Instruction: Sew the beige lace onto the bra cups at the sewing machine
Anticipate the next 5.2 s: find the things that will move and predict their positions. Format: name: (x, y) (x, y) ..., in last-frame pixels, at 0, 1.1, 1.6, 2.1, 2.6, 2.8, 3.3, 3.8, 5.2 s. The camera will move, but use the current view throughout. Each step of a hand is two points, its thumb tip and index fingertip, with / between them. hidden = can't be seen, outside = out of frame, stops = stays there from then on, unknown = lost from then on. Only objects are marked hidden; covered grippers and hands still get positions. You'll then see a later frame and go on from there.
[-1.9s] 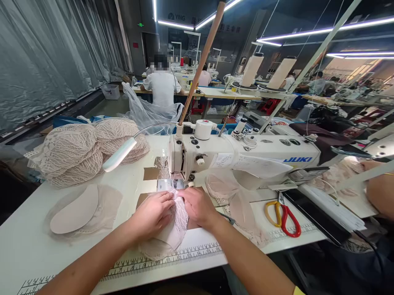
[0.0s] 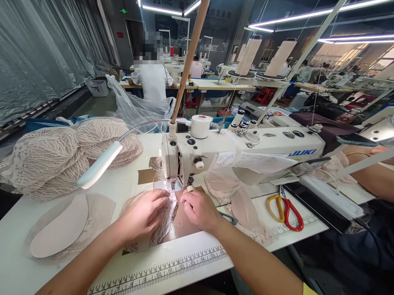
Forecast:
bra cup with beige lace: (148, 219) (145, 220) (145, 221) (146, 219) (146, 218) (145, 217) (145, 217) (146, 198) (148, 209)
left hand: (161, 212)/(172, 203) (163, 214)/(160, 224) (157, 213)/(156, 221) (166, 226)/(175, 227) (169, 225)/(177, 224) (166, 221)/(176, 217) (161, 215)/(175, 206) (160, 197)/(173, 191) (160, 195)/(160, 193)
right hand: (187, 203)/(179, 204) (183, 224)/(179, 225) (187, 222)/(179, 218) (193, 230)/(180, 227) (191, 221)/(179, 219) (191, 222)/(179, 219) (193, 222)/(185, 224) (186, 208)/(179, 206) (183, 199)/(175, 195)

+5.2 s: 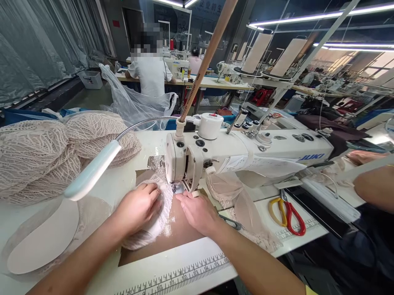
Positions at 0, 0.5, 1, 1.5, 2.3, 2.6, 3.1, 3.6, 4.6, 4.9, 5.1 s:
bra cup with beige lace: (147, 213) (149, 221) (150, 218) (152, 206) (150, 198) (149, 198) (149, 198) (146, 198) stops
left hand: (159, 198)/(159, 196) (169, 210)/(174, 205) (169, 210)/(174, 198) (163, 204)/(175, 196) (165, 200)/(173, 191) (168, 209)/(176, 199) (168, 208)/(178, 202) (169, 208)/(175, 201) (168, 203)/(169, 206) (169, 206)/(170, 208) (170, 208)/(173, 208)

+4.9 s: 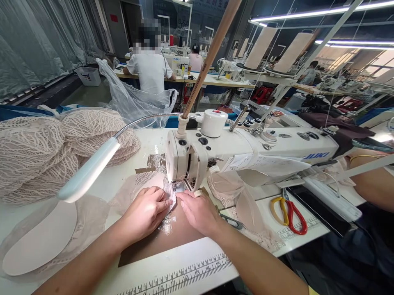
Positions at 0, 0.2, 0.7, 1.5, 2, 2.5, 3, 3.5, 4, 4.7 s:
bra cup with beige lace: (145, 199) (144, 199) (144, 195) (138, 186) (127, 181) stops
bra cup with beige lace: (47, 238) (47, 238) (47, 238) (47, 238) (47, 238) (109, 237) (161, 237) (166, 238) (165, 241) (155, 228)
left hand: (170, 206)/(171, 207) (171, 207)/(174, 207) (171, 206)/(174, 196) (160, 188)/(162, 179) (107, 193)/(97, 185) unknown
right hand: (183, 201)/(175, 198) (182, 206)/(175, 205) (183, 206)/(175, 204) (182, 204)/(173, 200) (183, 205)/(173, 204) (182, 206)/(173, 204) (178, 228)/(189, 234) (179, 212)/(178, 212) (179, 211)/(177, 203) (178, 208)/(177, 201)

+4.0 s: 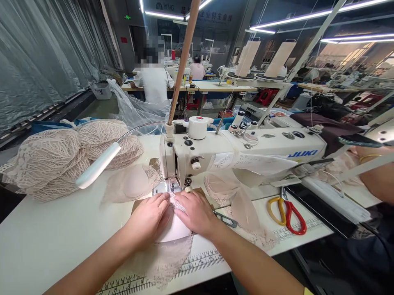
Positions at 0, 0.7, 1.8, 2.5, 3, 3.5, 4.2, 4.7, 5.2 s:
bra cup with beige lace: (164, 238) (155, 225) (146, 218) (143, 219) (146, 219) (148, 215) (153, 204) (150, 202) (151, 201)
left hand: (169, 213)/(170, 206) (162, 206)/(172, 194) (165, 202)/(169, 199) (168, 209)/(177, 202) (166, 205)/(174, 197) (166, 202)/(174, 196) (165, 199)/(171, 192) (165, 207)/(174, 200) (166, 204)/(174, 197)
right hand: (176, 209)/(175, 201) (175, 206)/(175, 200) (182, 204)/(173, 203) (181, 202)/(173, 200) (181, 201)/(174, 199) (180, 201)/(174, 199) (180, 201)/(171, 196) (178, 204)/(175, 207) (181, 202)/(173, 198)

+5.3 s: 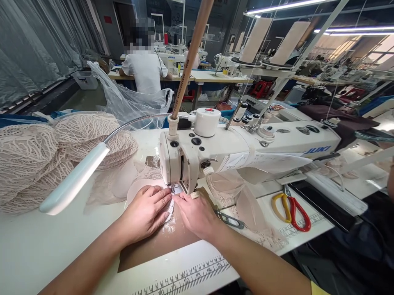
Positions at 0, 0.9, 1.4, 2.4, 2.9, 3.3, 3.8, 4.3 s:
bra cup with beige lace: (121, 181) (121, 181) (121, 181) (121, 181) (121, 181) (101, 205) stops
bra cup with beige lace: (148, 204) (148, 202) (148, 202) (148, 198) (144, 194) (156, 213) (155, 215) (152, 212)
left hand: (169, 210)/(175, 199) (166, 214)/(174, 203) (167, 213)/(176, 206) (166, 203)/(174, 198) (165, 200)/(170, 193) (164, 214)/(159, 216) (166, 217)/(176, 205) (170, 232)/(173, 216)
right hand: (183, 205)/(174, 199) (185, 216)/(175, 215) (185, 217)/(175, 219) (183, 207)/(175, 202) (184, 204)/(173, 197) (187, 202)/(177, 199) (184, 209)/(176, 208) (182, 210)/(173, 205)

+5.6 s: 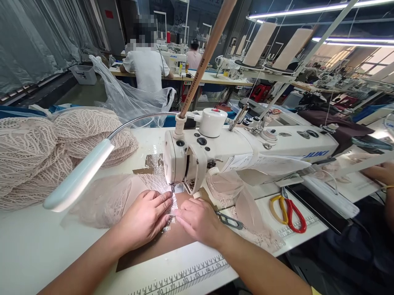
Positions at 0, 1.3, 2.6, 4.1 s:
bra cup with beige lace: (149, 202) (137, 200) (153, 272) (155, 278)
small dark thread snips: (230, 221) (216, 217) (176, 223) (174, 221)
left hand: (170, 213)/(174, 202) (152, 210)/(157, 216) (161, 229)/(158, 237) (165, 233)/(148, 239)
right hand: (178, 215)/(176, 216) (225, 222)/(214, 213) (170, 228)/(161, 222) (166, 225)/(161, 224)

